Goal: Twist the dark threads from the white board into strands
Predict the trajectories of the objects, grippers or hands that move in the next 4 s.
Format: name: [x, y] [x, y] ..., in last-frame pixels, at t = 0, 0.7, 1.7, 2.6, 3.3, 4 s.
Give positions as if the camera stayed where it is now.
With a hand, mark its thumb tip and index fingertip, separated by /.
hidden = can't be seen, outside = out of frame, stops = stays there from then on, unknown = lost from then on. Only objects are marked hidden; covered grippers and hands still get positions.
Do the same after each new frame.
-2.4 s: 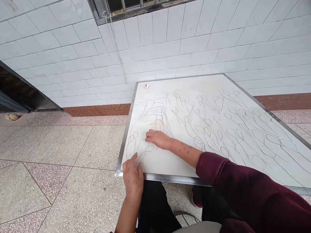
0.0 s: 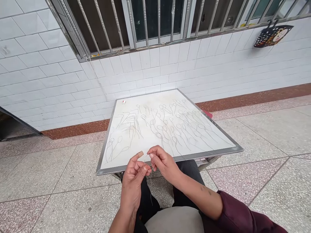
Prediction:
thin dark thread: [150, 167] [152, 175] [150, 174] [144, 179] [145, 179] [147, 172]
left hand: [147, 164]/[143, 153] [147, 174]/[146, 160] [143, 172]/[146, 159] [144, 186]/[146, 168] [144, 179]/[145, 166] [147, 172]/[141, 155]
right hand: [150, 155]/[148, 156] [152, 163]/[147, 167] [152, 162]/[147, 167] [149, 171]/[146, 177] [151, 173]/[145, 178] [151, 172]/[146, 172]

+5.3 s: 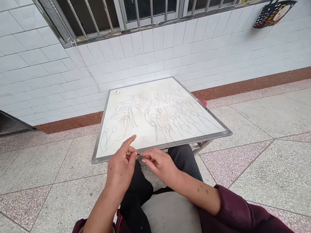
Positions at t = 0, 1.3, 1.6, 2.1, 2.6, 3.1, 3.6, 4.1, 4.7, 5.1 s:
thin dark thread: [139, 155] [143, 149] [142, 151] [142, 151] [144, 152] [144, 155] [146, 153] [145, 154] [145, 157] [145, 158]
left hand: [137, 152]/[136, 138] [137, 149]/[139, 137] [137, 150]/[141, 140] [137, 149]/[141, 140] [138, 151]/[141, 141] [137, 153]/[142, 143] [138, 151]/[140, 142] [136, 151]/[138, 142] [129, 151]/[130, 143] [116, 149]/[117, 140]
right hand: [144, 159]/[141, 157] [148, 154]/[144, 151] [147, 156]/[142, 153] [147, 154]/[143, 153] [148, 155]/[145, 154] [149, 157]/[144, 158] [152, 155]/[149, 158] [151, 157]/[147, 158] [157, 161]/[154, 164] [172, 160]/[169, 162]

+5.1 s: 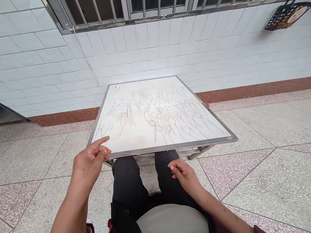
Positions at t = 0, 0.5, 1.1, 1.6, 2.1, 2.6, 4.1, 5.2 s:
thin dark thread: [141, 161] [131, 158] [135, 159] [138, 156] [139, 157] [142, 158] [141, 161] [157, 168]
left hand: [108, 149]/[110, 139] [127, 153]/[127, 142] [131, 155]/[135, 145] [129, 154]/[128, 142] [135, 159]/[136, 147] [136, 158]/[137, 147] [137, 156]/[137, 146] [132, 156]/[131, 145]
right hand: [171, 164]/[167, 167] [136, 161]/[133, 160] [138, 164]/[135, 164] [143, 159]/[141, 160] [143, 158]/[138, 157] [146, 161]/[140, 159] [144, 158]/[142, 162] [148, 156]/[147, 161]

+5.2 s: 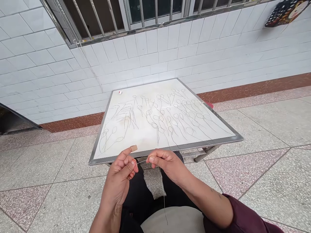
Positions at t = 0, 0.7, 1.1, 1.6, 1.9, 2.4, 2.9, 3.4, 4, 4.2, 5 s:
thin dark thread: [158, 168] [160, 170] [161, 170] [153, 165] [151, 168] [153, 167] [149, 164] [134, 136] [127, 132] [126, 128] [126, 128]
thin dark thread: [116, 141] [116, 141] [116, 141] [116, 141] [116, 141] [116, 141] [116, 141] [116, 141] [116, 141] [116, 142] [115, 157]
left hand: [134, 157]/[134, 146] [140, 160]/[139, 147] [144, 164]/[142, 147] [135, 160]/[131, 146] [130, 158]/[127, 146] [138, 161]/[134, 152] [150, 173]/[148, 163] [138, 169]/[139, 163] [131, 167]/[133, 163] [129, 166]/[131, 162] [113, 160]/[116, 155]
right hand: [150, 157]/[149, 162] [149, 159]/[150, 165] [149, 160]/[150, 167] [149, 162]/[146, 157] [147, 162]/[147, 162] [150, 152]/[150, 154] [145, 147]/[146, 150] [132, 129]/[132, 130] [129, 127]/[128, 128] [123, 138]/[123, 140] [129, 150]/[123, 154]

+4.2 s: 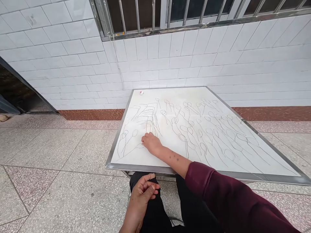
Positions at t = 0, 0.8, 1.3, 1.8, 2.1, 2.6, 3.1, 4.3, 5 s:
thin dark thread: [138, 146] [153, 177] [181, 190] [192, 204] [193, 211] [201, 211] [202, 203] [242, 210] outside
left hand: [157, 184]/[155, 176] [148, 178]/[144, 167] [172, 195]/[157, 170] [182, 203]/[163, 173] [182, 199]/[166, 173] [182, 200]/[172, 176] [173, 202]/[164, 171] [148, 190]/[141, 160] [198, 208]/[182, 171]
right hand: [144, 143]/[143, 144] [164, 166]/[155, 169] [180, 176]/[175, 175] [186, 183]/[179, 182] [186, 186]/[181, 184] [184, 185]/[176, 181] [188, 184]/[180, 184] [210, 177]/[200, 175] [210, 192]/[197, 191]

